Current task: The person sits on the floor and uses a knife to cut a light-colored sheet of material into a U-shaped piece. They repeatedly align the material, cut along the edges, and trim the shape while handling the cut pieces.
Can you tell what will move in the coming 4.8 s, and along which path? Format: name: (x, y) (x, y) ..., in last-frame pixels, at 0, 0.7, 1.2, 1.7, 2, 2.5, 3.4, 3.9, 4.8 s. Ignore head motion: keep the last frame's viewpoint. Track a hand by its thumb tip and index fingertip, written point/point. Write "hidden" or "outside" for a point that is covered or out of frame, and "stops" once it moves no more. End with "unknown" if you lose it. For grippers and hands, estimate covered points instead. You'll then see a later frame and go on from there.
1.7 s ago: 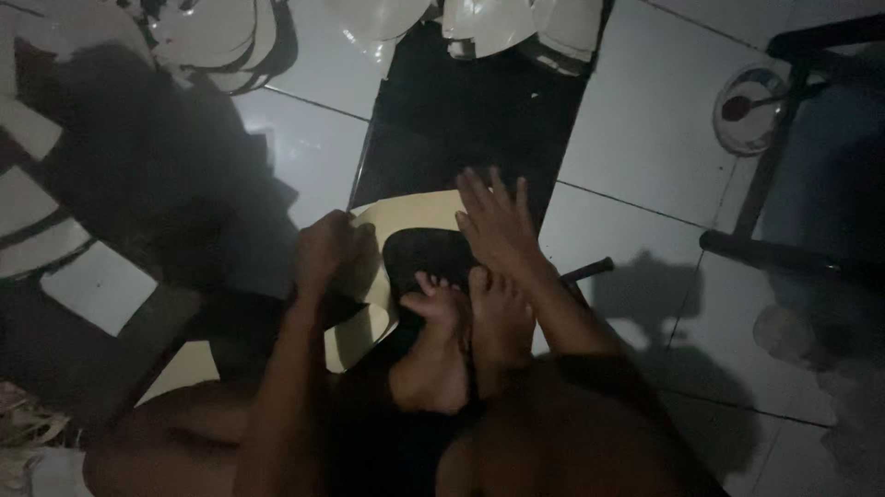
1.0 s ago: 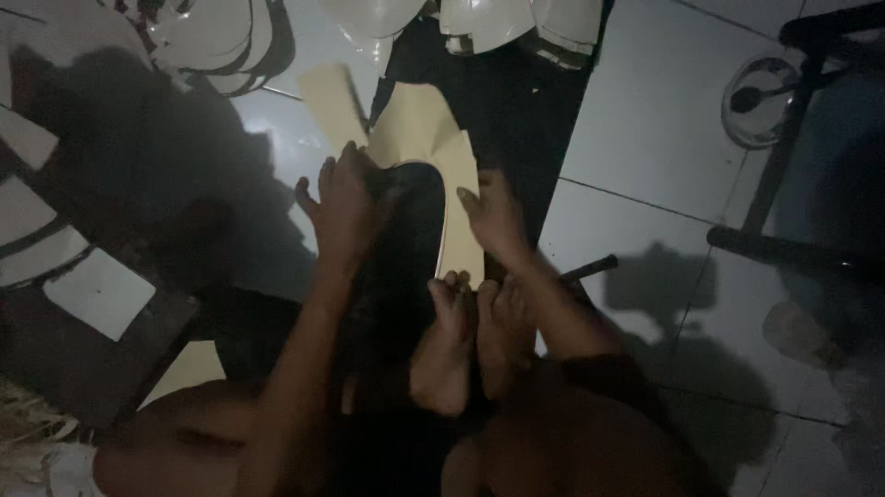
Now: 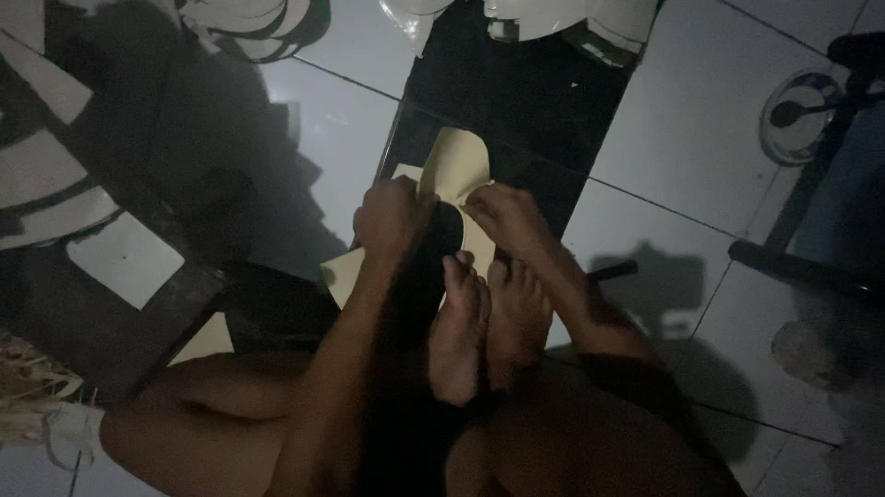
pale yellow U-shaped sheet piece: (454, 186) (448, 172) (450, 205) (456, 186) (456, 185) (459, 185) (452, 181) stops
left hand: (435, 196)/(415, 199) (415, 194)/(407, 194) (428, 197)/(428, 186) (440, 193)/(421, 183) (437, 182)/(416, 181) (432, 178)/(412, 177) (422, 184)/(407, 176) (419, 187)/(405, 174) (416, 186)/(402, 184)
right hand: (468, 207)/(471, 200) (438, 192)/(433, 183) (481, 211)/(470, 203) (492, 200)/(495, 186) (463, 229)/(451, 207) (479, 205)/(473, 171) (468, 189)/(459, 161) (473, 203)/(465, 177) (446, 223)/(431, 200)

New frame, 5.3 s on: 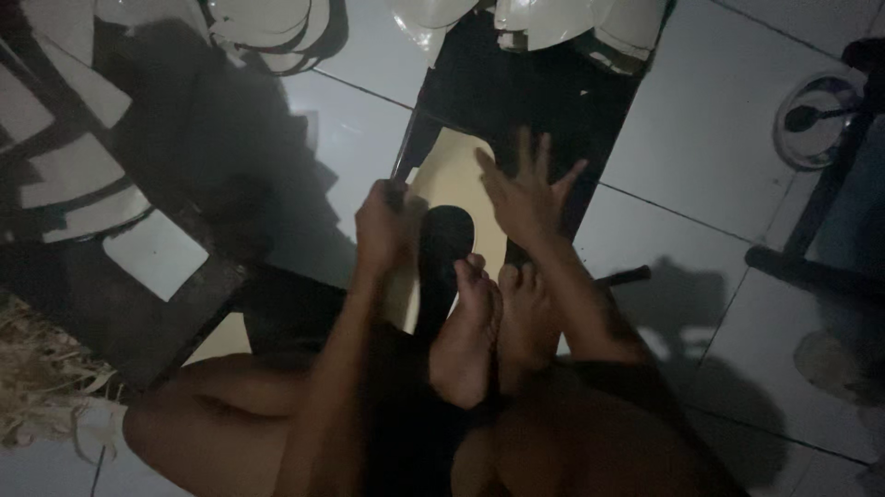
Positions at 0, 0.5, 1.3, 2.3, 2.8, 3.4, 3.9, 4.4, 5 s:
pale yellow U-shaped sheet piece: (454, 188) (472, 208) (484, 203) (479, 230) (479, 219) (483, 217) (500, 208) (507, 226) (458, 152)
small dark hammer: (617, 280) (617, 280) (617, 280) (617, 280) (617, 280) (617, 280) (617, 280) (626, 301) (589, 264)
left hand: (423, 202)/(402, 192) (455, 208)/(455, 198) (433, 192)/(426, 194) (377, 227)/(351, 214) (356, 233)/(334, 221) (423, 256)/(409, 219) (438, 226)/(431, 188) (416, 211)/(402, 202) (429, 247)/(409, 231)
right hand: (479, 181)/(475, 151) (478, 241)/(477, 223) (489, 212)/(491, 205) (425, 209)/(416, 209) (393, 224)/(388, 225) (452, 210)/(440, 187) (504, 212)/(506, 174) (621, 329)/(631, 289) (567, 259)/(565, 242)

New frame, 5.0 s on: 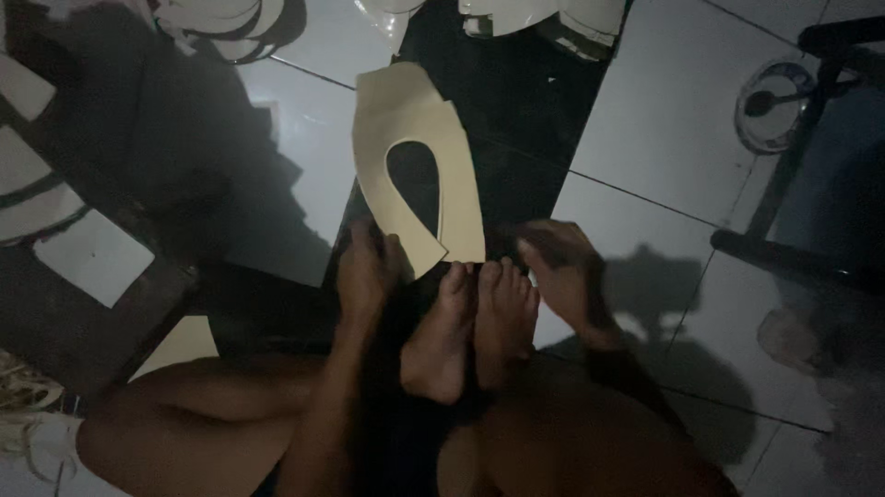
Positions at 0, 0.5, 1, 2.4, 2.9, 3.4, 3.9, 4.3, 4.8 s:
pale yellow U-shaped sheet piece: (415, 138) (402, 141) (403, 142) (404, 144) (405, 144) (408, 144) (403, 141) (408, 140) (396, 141)
small dark hammer: (546, 246) (478, 250) (469, 262) (465, 230) (460, 235) (462, 199) (470, 228) (452, 138) (548, 179)
left hand: (389, 237)/(368, 221) (417, 252)/(403, 238) (436, 263)/(415, 239) (437, 262)/(415, 239) (439, 262)/(419, 244) (430, 255)/(418, 240) (428, 253)/(419, 240) (424, 253)/(416, 239) (478, 218)/(444, 172)
right hand: (526, 243)/(524, 227) (451, 259)/(444, 247) (449, 265)/(440, 246) (437, 236)/(433, 220) (433, 243)/(435, 221) (435, 203)/(429, 192) (443, 225)/(441, 214) (415, 148)/(420, 133) (508, 175)/(515, 164)

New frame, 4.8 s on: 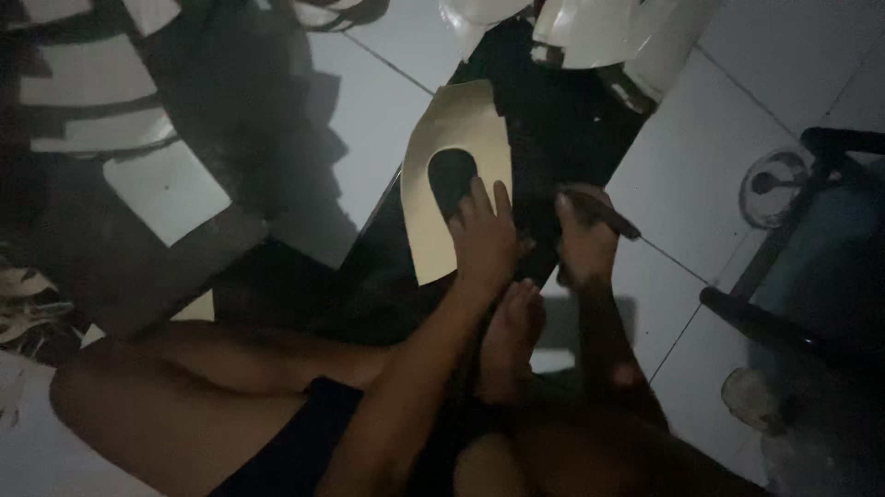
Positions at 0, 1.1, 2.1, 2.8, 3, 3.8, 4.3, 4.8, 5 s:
pale yellow U-shaped sheet piece: (456, 144) (501, 172) (492, 172) (495, 182) (503, 201) (494, 223) (491, 223) (494, 225) (502, 223)
small dark hammer: (595, 211) (597, 238) (556, 168) (563, 209) (589, 247) (542, 210) (528, 193) (499, 170) (491, 151)
left hand: (516, 234)/(495, 183) (482, 226)/(484, 202) (459, 274)/(461, 237) (483, 246)/(474, 219) (474, 250)/(469, 239) (485, 255)/(495, 219) (485, 253)/(490, 222) (488, 262)/(484, 219) (489, 247)/(487, 204)
right hand: (560, 200)/(566, 190) (562, 225)/(569, 215) (521, 171)/(523, 162) (537, 201)/(536, 195) (562, 230)/(562, 222) (513, 213)/(511, 204) (501, 192)/(496, 182) (471, 170)/(472, 160) (463, 155)/(464, 145)

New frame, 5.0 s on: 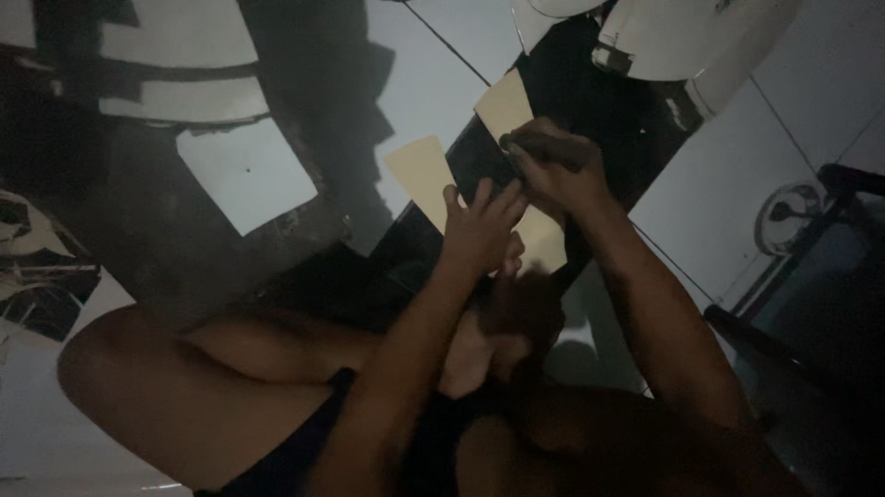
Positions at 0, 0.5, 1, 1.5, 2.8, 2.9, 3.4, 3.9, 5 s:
pale yellow U-shaped sheet piece: (532, 221) (544, 214) (566, 205) (592, 202) outside outside outside outside outside
small dark hammer: (546, 146) (512, 94) (575, 166) (578, 135) (604, 323) (597, 323) (593, 324) stops
left hand: (516, 244)/(520, 199) (523, 227)/(516, 174) (525, 227)/(518, 161) (514, 172)/(499, 91) (526, 211)/(529, 179) (569, 222)/(590, 170) (587, 206)/(562, 194) (620, 168)/(588, 102) (436, 284)/(438, 264)
right hand: (513, 146)/(514, 136) (480, 102)/(484, 88) (538, 157)/(537, 144) (540, 138)/(544, 133) (595, 331)/(608, 311) (591, 328)/(605, 311) (674, 303)/(650, 271) (679, 261)/(686, 250) (688, 112)/(730, 74)

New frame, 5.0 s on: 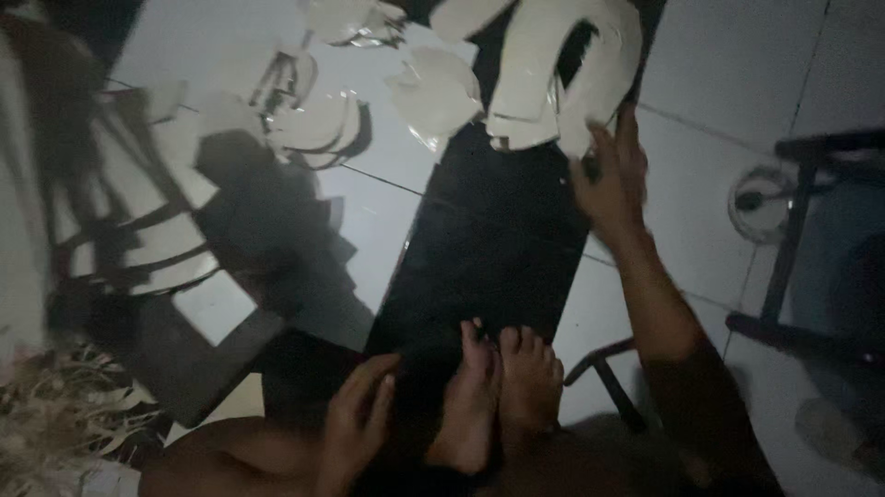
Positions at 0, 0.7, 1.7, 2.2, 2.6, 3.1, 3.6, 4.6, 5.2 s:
pale yellow U-shaped sheet piece: (574, 48) (155, 344) stops
cream U-shaped sheet piece with tan tip: hidden outside (32, 124) outside (209, 308) (485, 276) (438, 269) (401, 290) (402, 292)
left hand: (388, 374)/(392, 355) (79, 126)/(23, 136) (67, 130)/(53, 116) outside (244, 334)/(245, 325) (471, 282)/(491, 259) (445, 320)/(452, 291) (498, 316)/(492, 298) (498, 325)/(498, 308)
right hand: (572, 165)/(590, 126) (444, 355)/(453, 341) (583, 157)/(640, 174) (597, 140)/(666, 167) (566, 136)/(681, 115) (617, 297)/(665, 277) (508, 348)/(520, 320) (519, 298)/(507, 288) (529, 306)/(515, 300)

